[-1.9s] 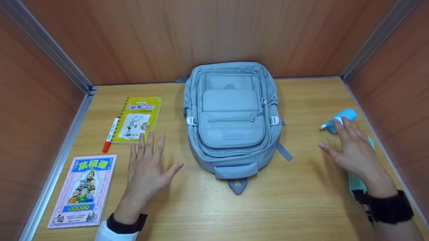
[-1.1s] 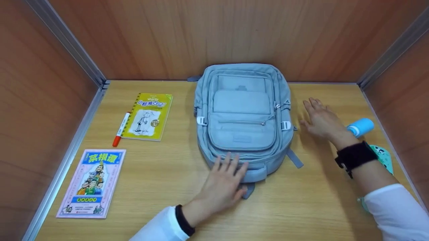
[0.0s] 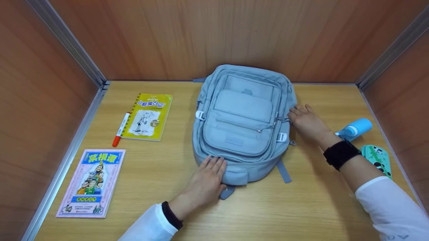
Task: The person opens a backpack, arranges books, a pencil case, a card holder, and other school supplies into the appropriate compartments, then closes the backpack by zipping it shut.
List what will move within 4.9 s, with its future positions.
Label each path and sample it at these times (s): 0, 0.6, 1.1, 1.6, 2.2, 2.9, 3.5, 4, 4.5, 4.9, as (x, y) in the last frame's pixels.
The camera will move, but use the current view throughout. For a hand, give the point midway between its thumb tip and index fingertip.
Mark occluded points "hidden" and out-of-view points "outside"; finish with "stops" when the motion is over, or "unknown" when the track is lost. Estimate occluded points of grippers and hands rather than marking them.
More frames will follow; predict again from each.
light blue backpack: (243, 123) (246, 123) (248, 121) (249, 119) (249, 114) (254, 111) stops
left hand: (224, 174) (210, 167) (197, 148) (217, 162) (207, 146) (208, 130) (238, 161) (237, 165) (218, 156) (198, 140)
right hand: (291, 118) (292, 132) (283, 147) (278, 150) (285, 148) stops

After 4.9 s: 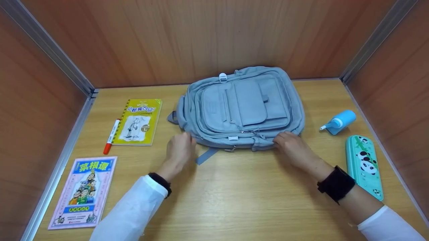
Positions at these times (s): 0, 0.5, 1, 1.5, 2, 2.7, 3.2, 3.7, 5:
light blue backpack: (242, 108) (242, 107) (244, 110) (246, 116) (245, 121) (244, 121) (245, 122) (247, 122) (239, 125)
left hand: (190, 142) (178, 131) (184, 151) (199, 171) (228, 185) (225, 181) (209, 173) (187, 149) (198, 181)
right hand: (272, 144) (275, 143) (281, 140) (289, 136) (287, 125) (243, 168) (247, 169) (254, 171) (268, 154)

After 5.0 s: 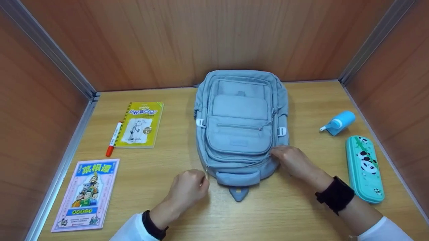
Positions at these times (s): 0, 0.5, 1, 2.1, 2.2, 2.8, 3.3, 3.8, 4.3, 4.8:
left hand: (201, 183) (211, 180) (211, 173) (189, 130) (189, 127) (189, 123) (169, 160) (113, 177) (84, 196) (79, 207)
right hand: (270, 155) (264, 160) (232, 167) (234, 169) (235, 170) (237, 169) (249, 166) (250, 159) (253, 148) (252, 140)

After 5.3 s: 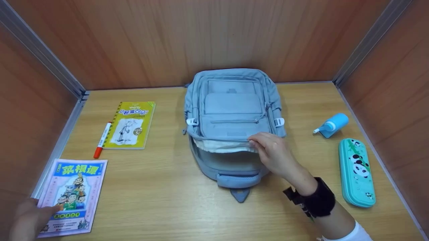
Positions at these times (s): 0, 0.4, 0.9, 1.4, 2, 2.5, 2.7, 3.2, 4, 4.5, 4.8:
pink illustrated book: (81, 184) (87, 171) (96, 153) (171, 168) (200, 182) (223, 152) (227, 146) hidden hidden hidden hidden
right hand: (245, 143) (245, 141) (247, 133) (247, 123) (247, 119) (247, 121) (246, 123) (246, 130) (245, 142) (244, 146) (244, 147)

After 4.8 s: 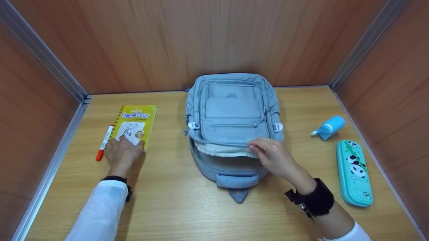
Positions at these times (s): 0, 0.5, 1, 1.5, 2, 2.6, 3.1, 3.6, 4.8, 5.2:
yellow book: (133, 127) (132, 127) (134, 126) (135, 126) (136, 124) (140, 115) (160, 108) (198, 140) (231, 142) hidden
left hand: (129, 142) (131, 141) (131, 142) (128, 141) (119, 137) (121, 129) (143, 127) (171, 145) (212, 136) (219, 135)
right hand: (245, 148) (245, 149) (245, 150) (245, 150) (245, 151) (244, 149) (245, 140) (248, 120) (247, 125) (247, 132)

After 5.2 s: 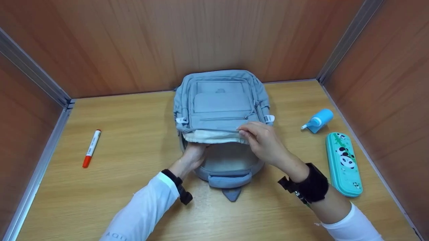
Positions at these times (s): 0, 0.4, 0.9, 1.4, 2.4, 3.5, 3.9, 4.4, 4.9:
light blue backpack: (223, 126) (223, 126) (222, 126) (223, 126) (216, 128) (214, 128) (215, 129) (216, 124) (216, 120)
left hand: (209, 135) (214, 154) (224, 168) (224, 169) (186, 174) (210, 179) (192, 174) (175, 160) (169, 145)
right hand: (236, 132) (236, 136) (235, 155) (233, 168) (265, 127) (256, 131) (254, 144) (246, 156) (239, 159)

